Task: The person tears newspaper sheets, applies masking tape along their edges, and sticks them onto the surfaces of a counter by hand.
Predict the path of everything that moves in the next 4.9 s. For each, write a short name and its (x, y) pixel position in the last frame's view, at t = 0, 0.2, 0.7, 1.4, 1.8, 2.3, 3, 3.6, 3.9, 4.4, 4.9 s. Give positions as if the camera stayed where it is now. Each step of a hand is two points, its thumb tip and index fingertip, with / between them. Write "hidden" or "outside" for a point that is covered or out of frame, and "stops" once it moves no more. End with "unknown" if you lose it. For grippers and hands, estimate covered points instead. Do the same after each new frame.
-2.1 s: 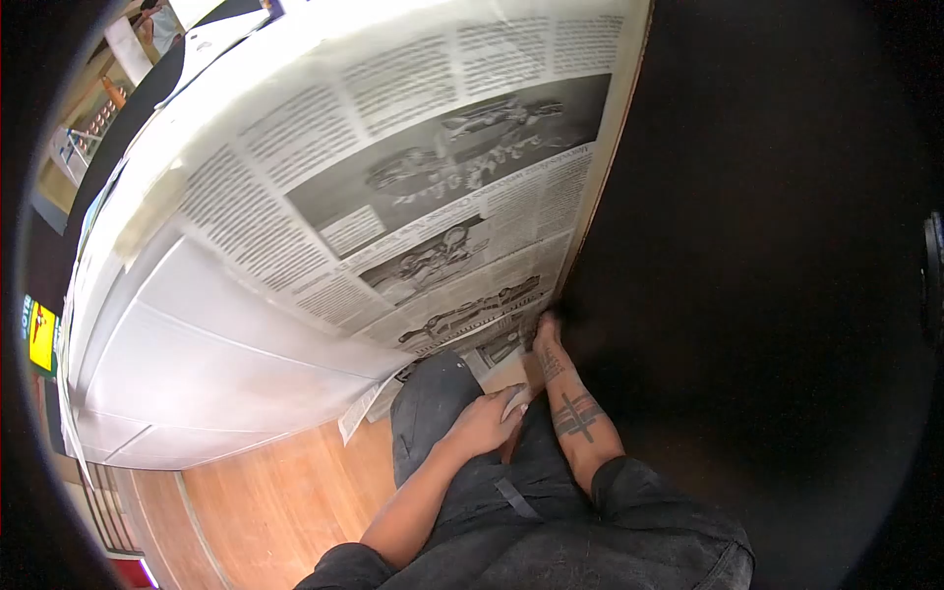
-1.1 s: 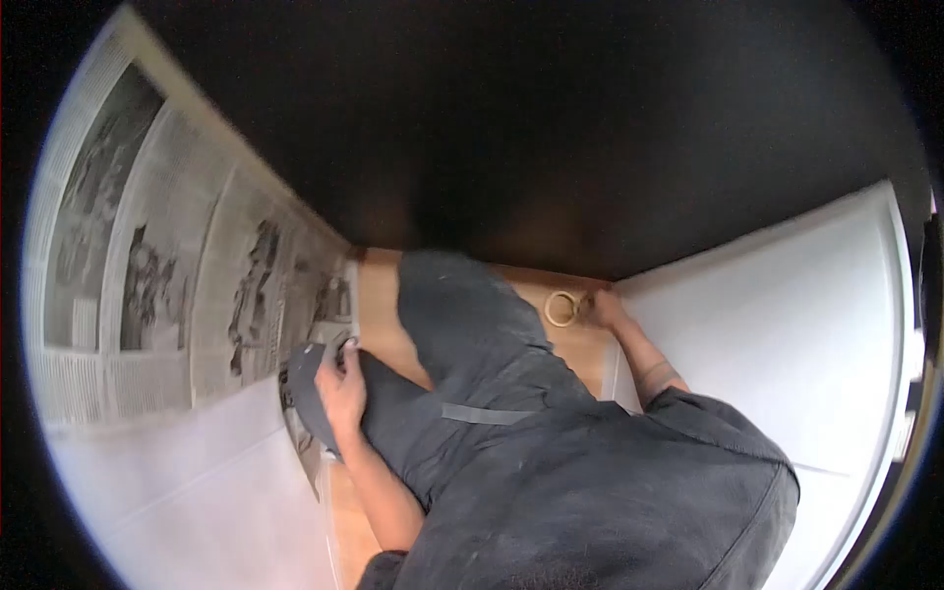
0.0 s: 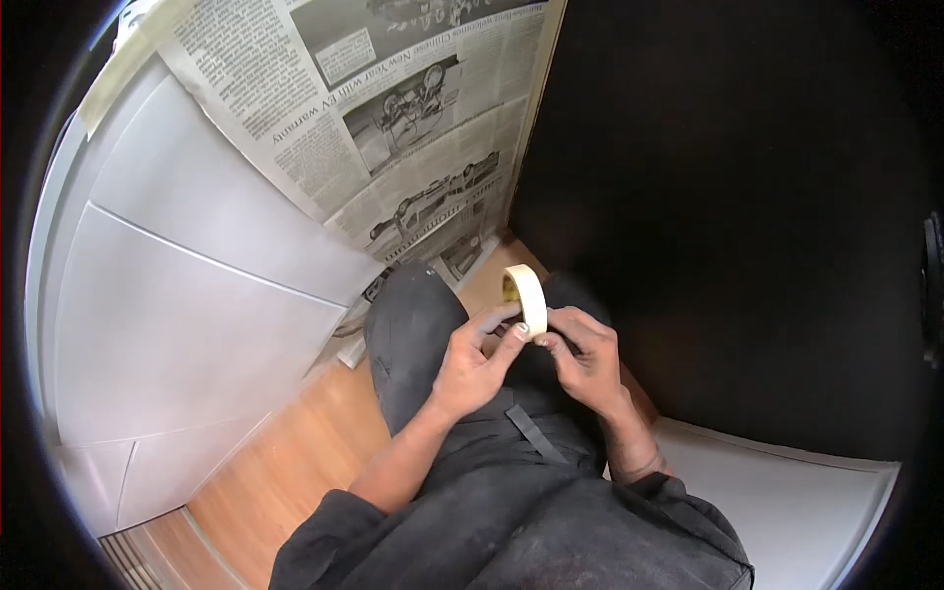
masking tape roll: (525, 301) (523, 305) (519, 304) (496, 316) (499, 315) (496, 309) (521, 317) (508, 318) (493, 315) (368, 358) (387, 325)
left hand: (528, 340)/(523, 315) (529, 346)/(528, 318) (522, 354)/(523, 332) (510, 352)/(512, 328) (511, 353)/(513, 328) (518, 345)/(518, 327) (545, 356)/(548, 337) (538, 367)/(535, 351) (523, 344)/(507, 331) (402, 363)/(382, 373) (420, 329)/(400, 342)
right hand: (539, 337)/(540, 319) (538, 334)/(541, 315) (540, 341)/(542, 321) (530, 338)/(528, 328) (531, 338)/(531, 328) (535, 324)/(541, 308) (564, 334)/(562, 327) (547, 325)/(549, 314) (550, 282)/(549, 288) (522, 197)/(519, 193) (522, 176)/(522, 166)

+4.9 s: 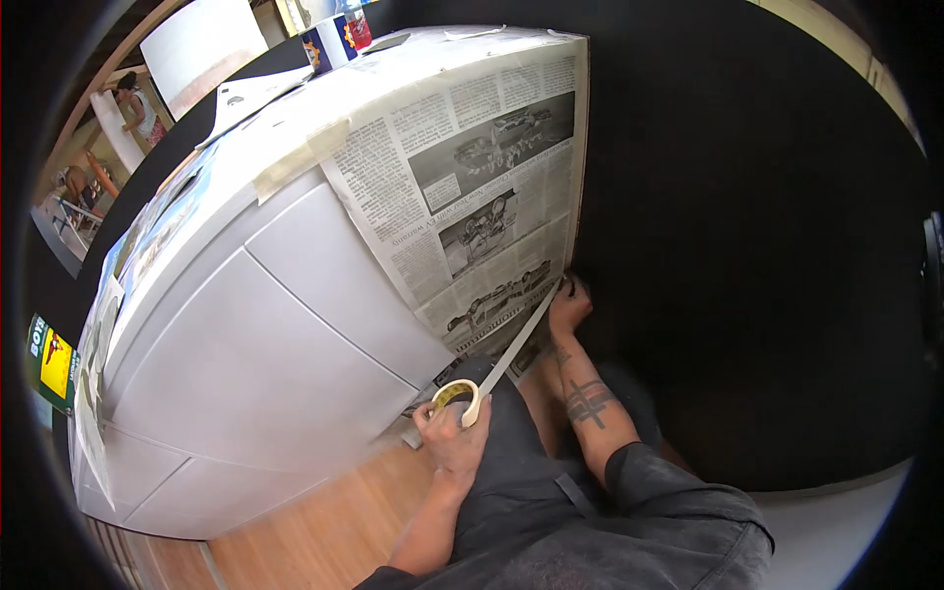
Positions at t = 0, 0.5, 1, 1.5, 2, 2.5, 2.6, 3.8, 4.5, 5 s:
masking tape roll: (456, 403) (453, 400) (438, 395) (456, 398) (436, 379) (436, 378) (437, 378) hidden (410, 438) (523, 390)
left hand: (486, 399)/(469, 410) (482, 399)/(462, 402) (459, 383)/(443, 394) (470, 386)/(455, 401) (448, 370)/(435, 388) (444, 364)/(435, 383) (444, 365)/(436, 384) (448, 365)/(438, 374) (418, 435)/(409, 446) (554, 393)/(531, 394)
right hand: (569, 280)/(569, 271) (570, 279)/(570, 275) (553, 287)/(558, 274) (546, 291)/(559, 272) (538, 295)/(555, 274) (515, 308)/(542, 285) (505, 318)/(531, 295) (451, 363)/(466, 352) (442, 366)/(454, 356) (479, 366)/(492, 374)

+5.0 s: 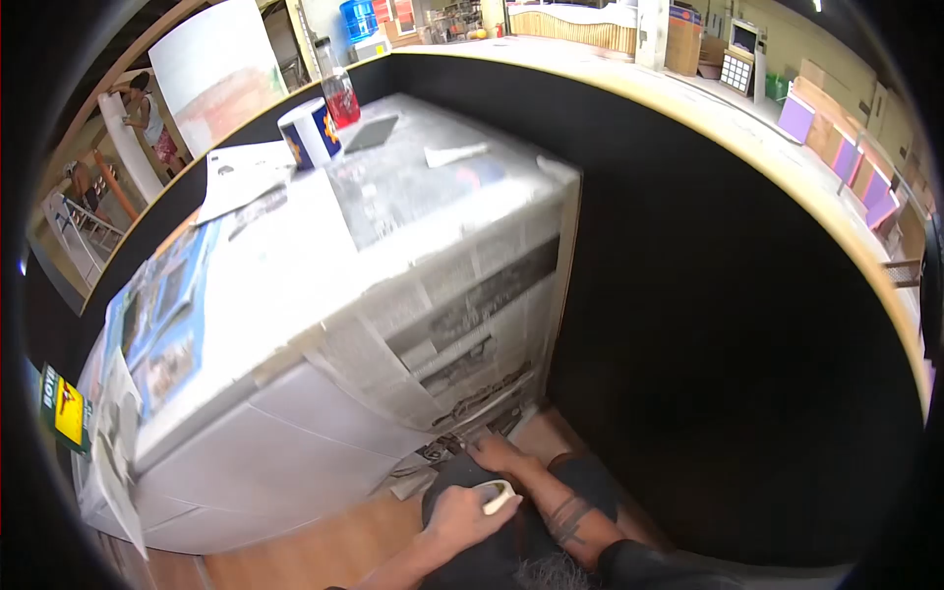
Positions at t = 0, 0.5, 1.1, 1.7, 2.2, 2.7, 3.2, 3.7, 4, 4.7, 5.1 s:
masking tape roll: (494, 496) (407, 537) (382, 544) (183, 335) (103, 447) (129, 464) (130, 460) hidden hidden hidden hidden
large newspaper sheet with colour photos: (115, 450) (115, 450) (115, 450) (115, 450) (111, 428) (128, 443) (131, 459) (127, 441) (132, 443) (129, 439) (95, 430)
left hand: (519, 503)/(502, 497) (465, 589)/(426, 561) (415, 587)/(406, 560) (210, 347)/(191, 322) (126, 457)/(105, 431) (145, 464)/(134, 449) (144, 460)/(138, 448) (120, 483)/(112, 475) (131, 510)/(122, 501) (86, 482)/(93, 479) unknown
right hand: (462, 447)/(474, 451) (500, 526)/(507, 525) outside (712, 578)/outside (711, 557)/(694, 575) (694, 530)/(682, 543) (659, 520)/(658, 522) unknown

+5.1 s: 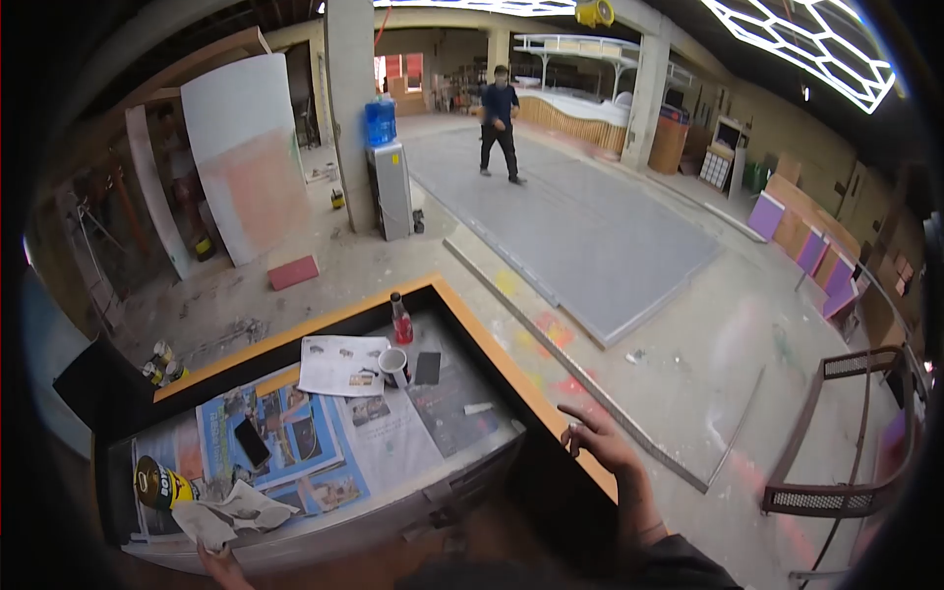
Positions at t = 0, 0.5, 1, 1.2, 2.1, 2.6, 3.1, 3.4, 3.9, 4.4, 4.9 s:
masking tape roll: hidden hidden hidden hidden (336, 443) (389, 469) (453, 494) (463, 510) outside outside outside
large newspaper sheet with colour photos: (233, 515) (163, 468) (288, 455) (329, 455) (381, 441) (478, 395) (497, 491) (537, 574) outside outside outside
left hand: (203, 541)/(196, 532) (150, 500)/(154, 486) (244, 471)/(226, 448) (283, 454)/(269, 433) (356, 452)/(349, 436) (455, 503)/(455, 494) (461, 523)/(465, 513) (472, 538)/(481, 517) outside outside outside
right hand: (573, 428)/(560, 412) (562, 452)/(544, 436) (526, 504)/(508, 503) (589, 542)/(560, 526) (518, 518)/(512, 513) (536, 493)/(529, 489) (546, 541)/(536, 539) (555, 567)/(546, 565) unknown

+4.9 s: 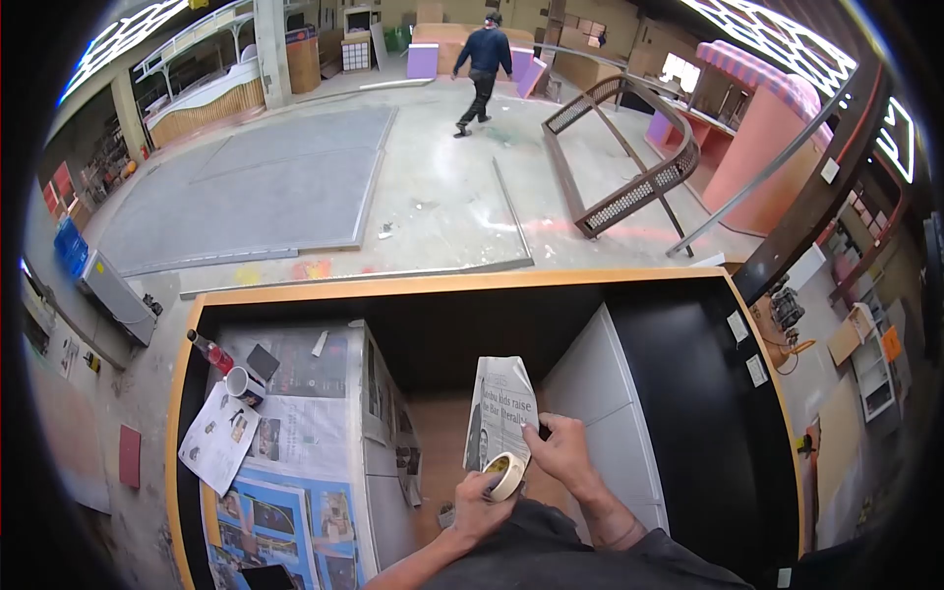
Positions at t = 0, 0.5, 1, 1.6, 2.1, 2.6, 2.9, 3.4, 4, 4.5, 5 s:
masking tape roll: (503, 475) (461, 433) hidden hidden hidden hidden hidden hidden hidden hidden outside
large newspaper sheet with colour photos: (503, 413) (476, 422) (519, 405) (551, 343) (465, 307) (572, 328) (540, 354) (594, 482) (706, 465) (737, 469) (690, 505)
small folded newspaper piece: hidden hidden hidden hidden hidden (531, 362) (497, 341) (485, 324) (485, 324) (485, 324) hidden
left hand: (522, 488)/(513, 477) (489, 432)/(476, 419) (506, 423)/(514, 418) (463, 313)/(471, 304) (415, 323)/(419, 297) (611, 427)/(585, 418) (604, 454)/(573, 463) (715, 539)/(673, 573) (803, 493)/(792, 516) (837, 530)/(837, 547) outside
right hand: (525, 429)/(531, 429) (486, 453)/(508, 450) (518, 450)/(545, 448) (636, 361)/(628, 363) (544, 397)/(539, 401) (515, 342)/(510, 356) (481, 380)/(479, 387) (459, 390)/(455, 399) (625, 351)/(632, 286) (701, 420)/(684, 433) (720, 476)/(709, 490)

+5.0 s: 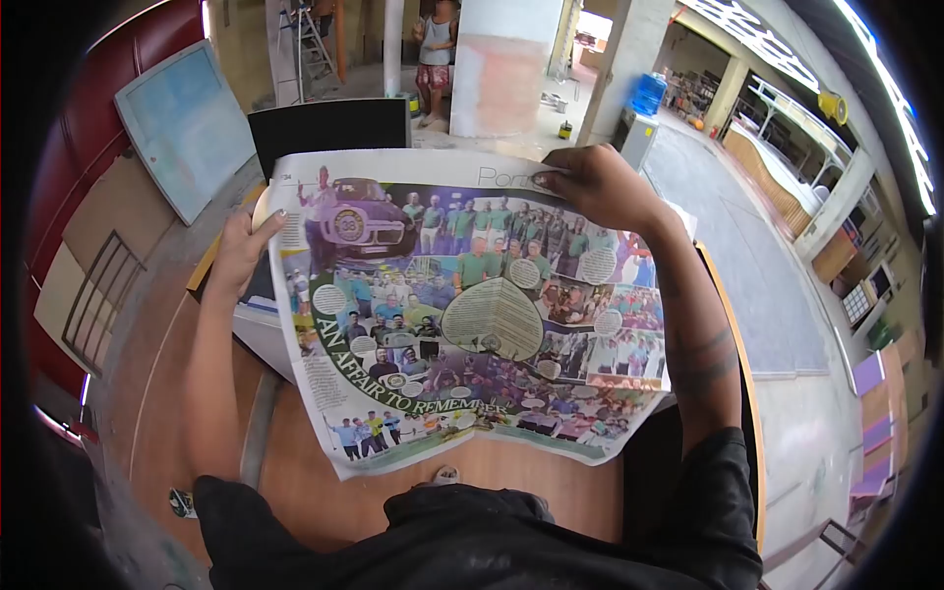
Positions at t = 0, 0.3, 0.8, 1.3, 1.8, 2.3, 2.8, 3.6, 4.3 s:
masking tape roll: (261, 209) (199, 207) (394, 118) (425, 110) (404, 118) (439, 112) (442, 109) (348, 147) (341, 165)
large newspaper sheet with colour photos: (479, 313) (475, 314) (465, 337) (472, 348) (461, 367) (475, 365) (489, 388) (486, 364) (579, 413)
left hand: (279, 217)/(284, 215) (246, 197)/(232, 181) (452, 196)/(433, 142) (463, 190)/(450, 155) (451, 194)/(440, 157) (484, 190)/(483, 160) (496, 200)/(482, 176) (381, 195)/(378, 169) (366, 182)/(374, 183)
right hand: (550, 186)/(543, 178) (507, 170)/(510, 167) (495, 181)/(496, 178) (503, 192)/(491, 181) (495, 199)/(482, 185) (526, 203)/(516, 190) (542, 224)/(543, 209) (679, 276)/(680, 275) (799, 416)/(788, 422)

